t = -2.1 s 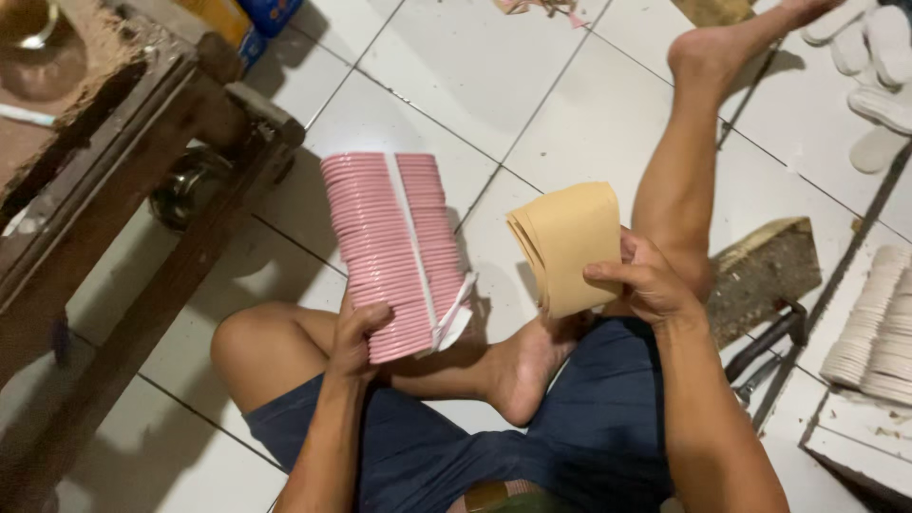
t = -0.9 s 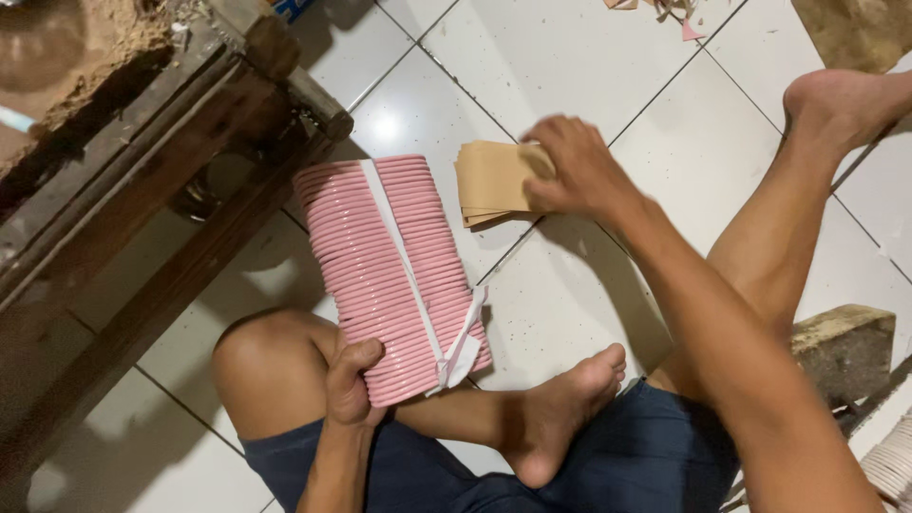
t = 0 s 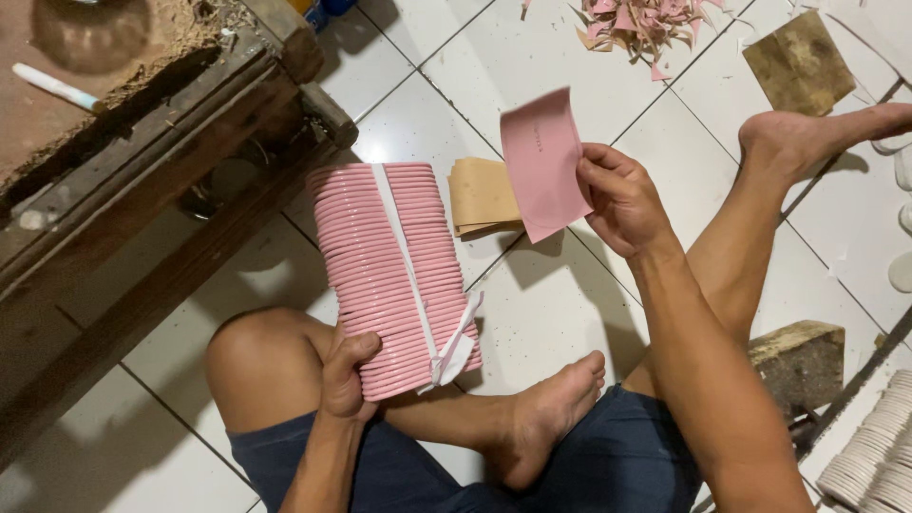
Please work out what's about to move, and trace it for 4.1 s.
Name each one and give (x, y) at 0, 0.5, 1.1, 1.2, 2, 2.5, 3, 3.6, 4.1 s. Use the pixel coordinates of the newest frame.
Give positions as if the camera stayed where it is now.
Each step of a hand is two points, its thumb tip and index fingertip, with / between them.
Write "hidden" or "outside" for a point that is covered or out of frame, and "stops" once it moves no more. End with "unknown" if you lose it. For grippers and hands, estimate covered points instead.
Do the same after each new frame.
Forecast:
tied bundle of pink insoles: (393, 278) (389, 277) (618, 345) (680, 361) (908, 432) (752, 422) outside outside outside
pink sheet with tan backing: (544, 162) (505, 191) hidden hidden hidden hidden hidden hidden hidden
mottled rectangular block: (795, 368) (795, 368) (795, 368) (795, 368) (795, 368) (795, 368) (795, 368) (795, 368) (767, 382)
black hammer: (768, 445) (768, 445) (768, 445) (768, 445) (768, 445) (768, 445) (768, 445) (768, 445) (788, 450)
left hand: (370, 338)/(378, 281) (368, 338)/(379, 285) (591, 392)/(599, 335) (656, 395)/(661, 339) outside (817, 423)/(784, 388) (793, 372)/(787, 367) (749, 376)/(753, 368) (733, 465)/(772, 418)
right hand: (585, 162)/(568, 151) (522, 242)/(526, 211) (654, 431)/(652, 388) (702, 452)/(706, 407) (751, 428)/(730, 397) outside/(826, 467) outside outside (768, 451)/(805, 457)

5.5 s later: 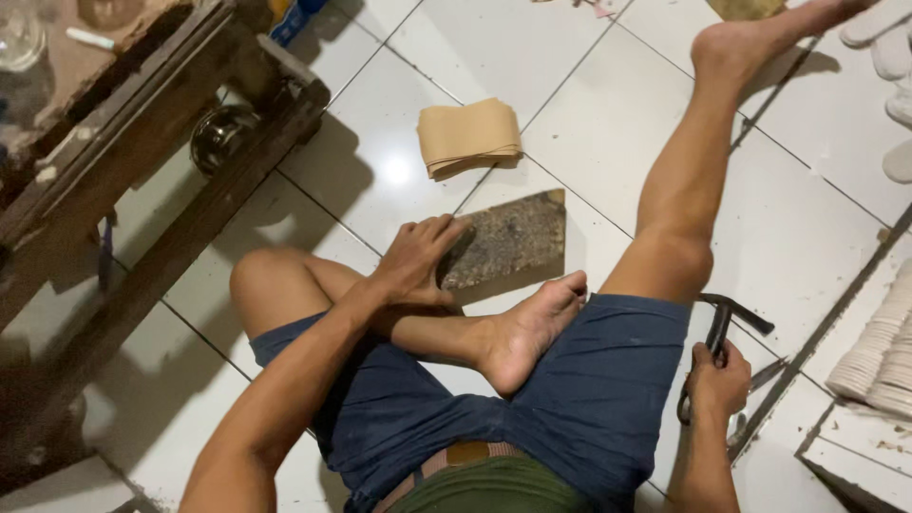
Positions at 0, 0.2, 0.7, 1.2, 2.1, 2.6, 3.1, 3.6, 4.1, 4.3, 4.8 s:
mottled rectangular block: (504, 245) (503, 242) (484, 221) (490, 210) (455, 261) (502, 244) stops
black hammer: (715, 339) (710, 332) (699, 349) stops
stack of grey-beige insoles: hidden hidden hidden hidden hidden hidden hidden hidden hidden (124, 449) (438, 316)
grey tie strap: hidden hidden hidden hidden hidden hidden hidden hidden hidden (181, 430) (441, 324)
left hand: (447, 302)/(465, 219) (453, 291)/(466, 223) (430, 226)/(430, 220) (459, 282)/(450, 204) (450, 273)/(419, 229) (396, 318)/(392, 293) unknown
right hand: (697, 341)/(720, 337) (702, 339)/(727, 340) (696, 306)/(713, 292) (646, 290)/(661, 273) (471, 271)/(467, 209) (408, 280)/(401, 250) (292, 290)/(240, 243) (321, 275)/(278, 231) (232, 324)/(194, 292) (280, 296)/(220, 312) (528, 276)/(480, 268)

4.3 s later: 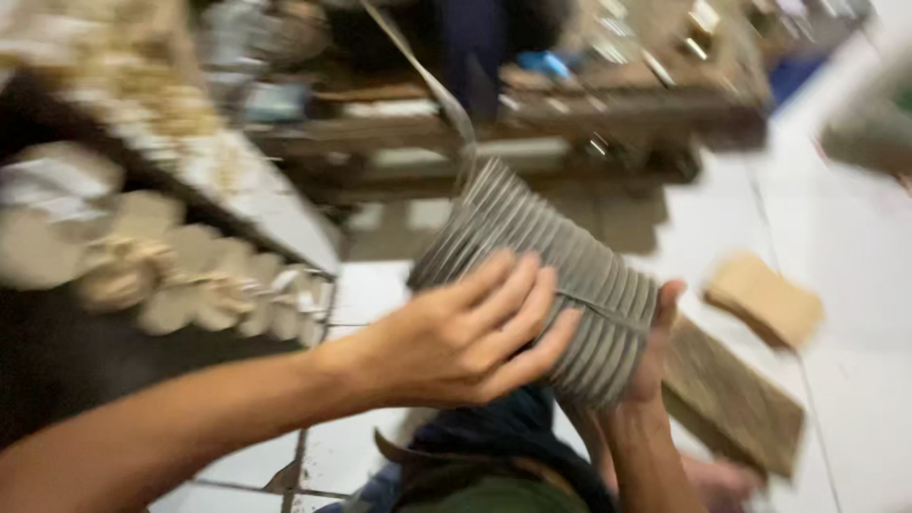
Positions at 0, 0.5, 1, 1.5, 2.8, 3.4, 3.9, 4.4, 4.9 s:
stack of grey-beige insoles: (539, 282) (655, 399) (734, 394) (732, 371) (732, 364) stops
grey tie strap: (570, 302) (632, 415) (715, 416) (736, 424) (793, 440) (705, 357) (695, 366) (736, 369) (737, 485)
left hand: (520, 333)/(549, 290) (581, 344)/(600, 326) (722, 415)/(728, 340) (702, 383)/(709, 345) (712, 373)/(712, 343) (711, 369)/(715, 341) (712, 358)/(711, 340) (713, 359)/(712, 335) (706, 361)/(705, 336)
right hand: (658, 291)/(578, 261) (756, 451)/(703, 404) (708, 438)/(735, 427) (821, 428)/(806, 406) (872, 503)/outside (740, 388)/(765, 379) (727, 420)/(724, 425) outside outside

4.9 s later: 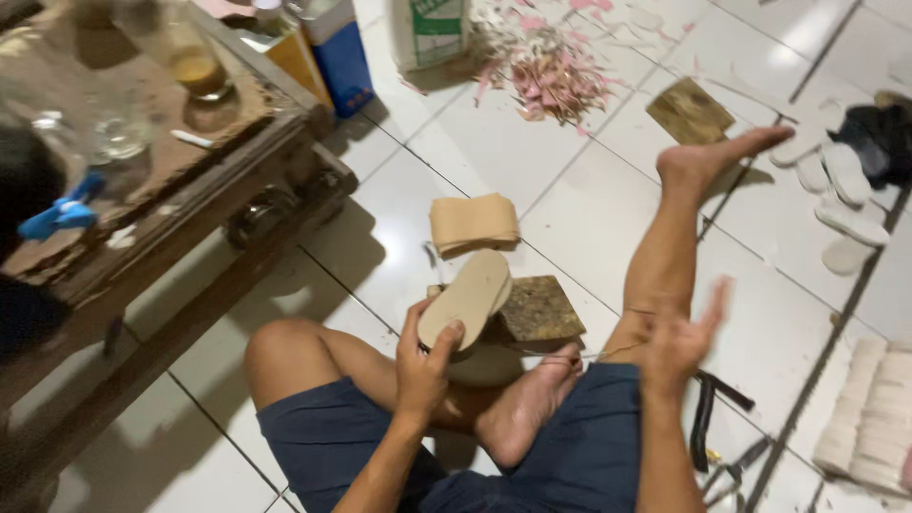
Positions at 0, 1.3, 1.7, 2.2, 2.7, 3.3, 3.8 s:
stack of grey-beige insoles: (467, 306) (439, 352) (441, 373) (373, 393) outside outside outside
grey tie strap: (556, 353) (401, 259) stops
left hand: (455, 324)/(443, 301) (398, 375)/(389, 338) (363, 409)/(371, 345) (269, 473)/(268, 407) outside outside outside
right hand: (666, 298)/(716, 282) (496, 314)/(485, 300) (502, 347)/(498, 308) (427, 362)/(424, 316) (179, 434)/(189, 428) (189, 461)/(204, 461) (175, 487)/(207, 476)

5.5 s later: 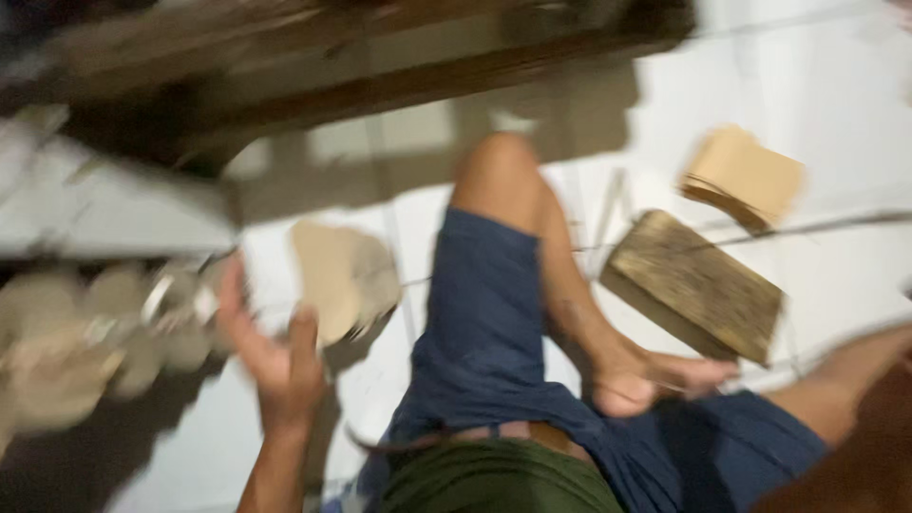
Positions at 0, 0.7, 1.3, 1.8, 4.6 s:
grey tie strap: (670, 382) (840, 395) (577, 377) (575, 251) outside
left hand: (314, 309)/(253, 264) (622, 370)/(630, 349) (635, 436)/(680, 348) (580, 256)/(582, 256) unknown
right hand: (910, 317)/outside outside (666, 437)/(652, 414) (703, 307)/(711, 286) (687, 274)/(734, 241)

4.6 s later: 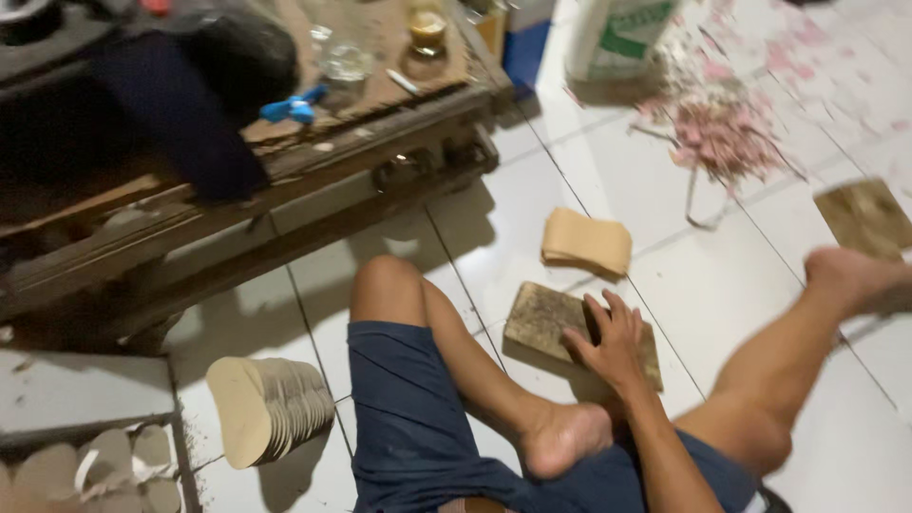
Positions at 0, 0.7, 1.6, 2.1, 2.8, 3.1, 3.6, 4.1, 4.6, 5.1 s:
pink sheet with tan backing: hidden hidden hidden (587, 214) (593, 218) (653, 200) (597, 319) (584, 310) (596, 295) (596, 295)
mottled rectangular block: (577, 335) (552, 345) (581, 337) (590, 327) stops
single beige insole: hidden (244, 374) (511, 309) (514, 316) (526, 313) (520, 312) (524, 343) (499, 347) (579, 348) (556, 345)
right hand: (568, 332)/(589, 295) (532, 334)/(545, 293) (545, 328)/(559, 303) (592, 270)/(594, 262) (601, 244)/(601, 250) (663, 238)/(659, 238) (607, 354)/(597, 343) (563, 372)/(566, 348) (611, 367)/(618, 350) (588, 369)/(568, 357)

